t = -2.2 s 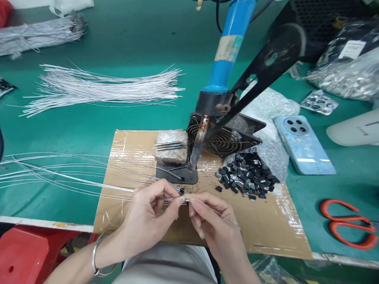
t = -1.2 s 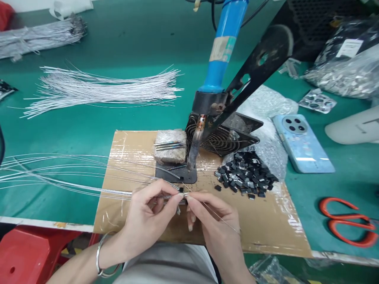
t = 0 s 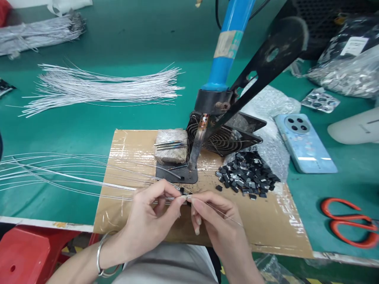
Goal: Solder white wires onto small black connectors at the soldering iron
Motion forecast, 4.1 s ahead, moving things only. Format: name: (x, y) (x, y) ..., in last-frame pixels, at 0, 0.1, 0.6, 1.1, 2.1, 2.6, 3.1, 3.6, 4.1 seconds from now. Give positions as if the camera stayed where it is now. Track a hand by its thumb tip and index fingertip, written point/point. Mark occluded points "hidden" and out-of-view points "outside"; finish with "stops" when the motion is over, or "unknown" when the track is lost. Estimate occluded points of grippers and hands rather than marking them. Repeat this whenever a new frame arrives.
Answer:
small bunch of white wires: (98, 183) (98, 184) (99, 187) (99, 186) (102, 182) (103, 181) (103, 179) (105, 177) (107, 172)
small black connector: (219, 188) (219, 188) (219, 188) (221, 185) (191, 191) (191, 192) (193, 192) (193, 185) (191, 176)
thin solder wire: (222, 213) (222, 214) (235, 214) (253, 231) (225, 219) (224, 218) (222, 214) (224, 221) (225, 211)
left hand: (180, 197)/(178, 206) (180, 197)/(179, 207) (179, 193)/(178, 199) (179, 193)/(180, 196) (183, 195)/(183, 202) (185, 195)/(183, 204) (184, 192)/(184, 199) (184, 186)/(184, 192) (182, 178)/(182, 182)
right hand: (194, 201)/(189, 202) (195, 201)/(190, 203) (220, 197)/(204, 193) (223, 186)/(222, 187) (195, 192)/(193, 192) (195, 194)/(192, 194) (222, 198)/(210, 177) (205, 201)/(210, 212) (204, 188)/(208, 201)

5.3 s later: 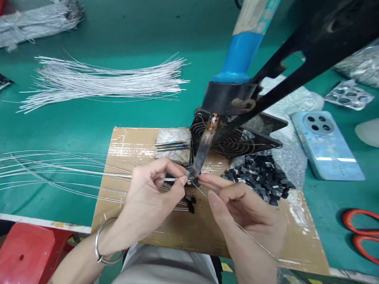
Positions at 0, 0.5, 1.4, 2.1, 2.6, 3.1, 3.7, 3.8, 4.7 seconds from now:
thin solder wire: (234, 222) (234, 222) (232, 223) (229, 223) (229, 223) (228, 223) (227, 226) stops
right hand: (208, 193)/(214, 210) (208, 192)/(215, 208) (207, 191)/(213, 209) (204, 193)/(212, 208) (204, 194)/(211, 209) (203, 194)/(209, 208) (201, 197)/(207, 207) unknown

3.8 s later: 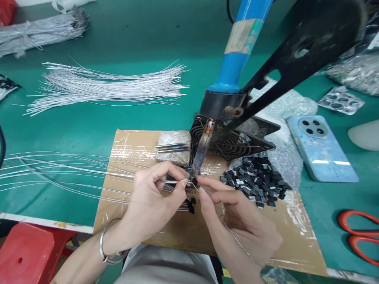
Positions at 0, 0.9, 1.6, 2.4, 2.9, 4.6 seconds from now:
small black connector: (194, 181) (194, 182) (194, 183) (193, 183) (189, 191) (186, 195)
thin solder wire: (225, 224) (223, 225) (224, 226) (223, 226) (262, 230) (235, 244)
left hand: (184, 180)/(187, 186) (184, 182)/(186, 187) (184, 182)/(187, 188) (185, 183)/(187, 188) (177, 191)/(180, 195) (120, 189)/(116, 197)

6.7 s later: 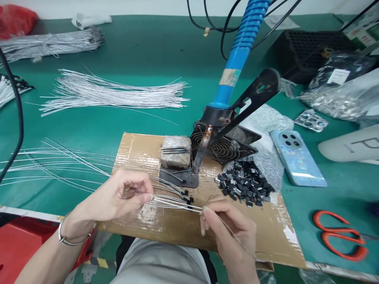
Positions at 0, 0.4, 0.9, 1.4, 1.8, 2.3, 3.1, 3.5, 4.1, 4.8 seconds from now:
small bunch of white wires: (118, 180) (112, 177) (110, 176) (110, 179) (109, 178) (110, 178) (110, 176) (110, 177) (110, 182) (110, 184)
thin solder wire: (229, 228) (215, 228) (230, 217) (221, 219) stops
left hand: (152, 194)/(146, 204) (187, 211)/(189, 216) (186, 196)/(182, 204) (188, 196)/(186, 205) (187, 198)/(184, 207) (187, 198)/(183, 209) (186, 198)/(183, 209) (186, 196)/(185, 208) (188, 196)/(185, 208) (186, 194)/(184, 203)
right hand: (206, 208)/(203, 220) (196, 211)/(193, 218) (224, 201)/(201, 200) (195, 205)/(193, 205) (195, 203)/(191, 199) (195, 202)/(191, 201) (199, 201)/(192, 204) (199, 199)/(192, 201) (198, 198)/(193, 199) (193, 201)/(190, 199)

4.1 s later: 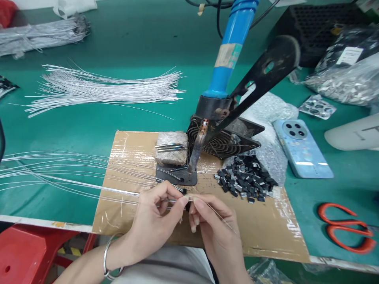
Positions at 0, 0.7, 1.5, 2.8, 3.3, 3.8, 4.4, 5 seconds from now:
small bunch of white wires: (99, 187) (100, 189) (100, 186) (99, 189) (100, 185) (102, 181) (102, 180) (103, 176)
small black connector: hidden hidden hidden (234, 190) (201, 198) (190, 194) (193, 195) (190, 187)
thin solder wire: (220, 218) (221, 219) (221, 217) (267, 241) (241, 218) (228, 220) (227, 220) (222, 223)
left hand: (185, 197)/(182, 209) (183, 195)/(181, 205) (181, 197)/(180, 208) (179, 195)/(180, 200) (180, 195)/(182, 200) (184, 197)/(185, 204) (184, 194)/(184, 202) (182, 187)/(182, 192)
right hand: (195, 199)/(190, 200) (190, 201)/(187, 200) (194, 202)/(189, 204) (237, 192)/(237, 193) (203, 196)/(204, 194) (193, 196)/(192, 196) (218, 198)/(201, 182) (205, 198)/(207, 211)

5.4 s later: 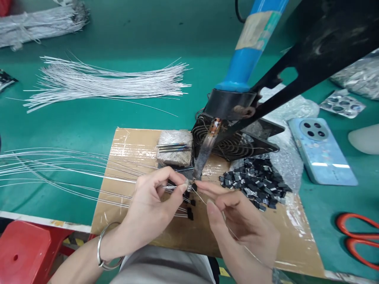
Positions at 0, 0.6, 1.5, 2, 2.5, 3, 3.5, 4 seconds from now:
left hand: (185, 186)/(186, 193) (186, 180)/(188, 185) (187, 180)/(189, 184) (186, 179)/(189, 185) stops
right hand: (209, 202)/(213, 215) (207, 197)/(213, 210) (208, 197)/(214, 210) (211, 194)/(215, 210) (207, 196)/(213, 209) (205, 196)/(211, 209) stops

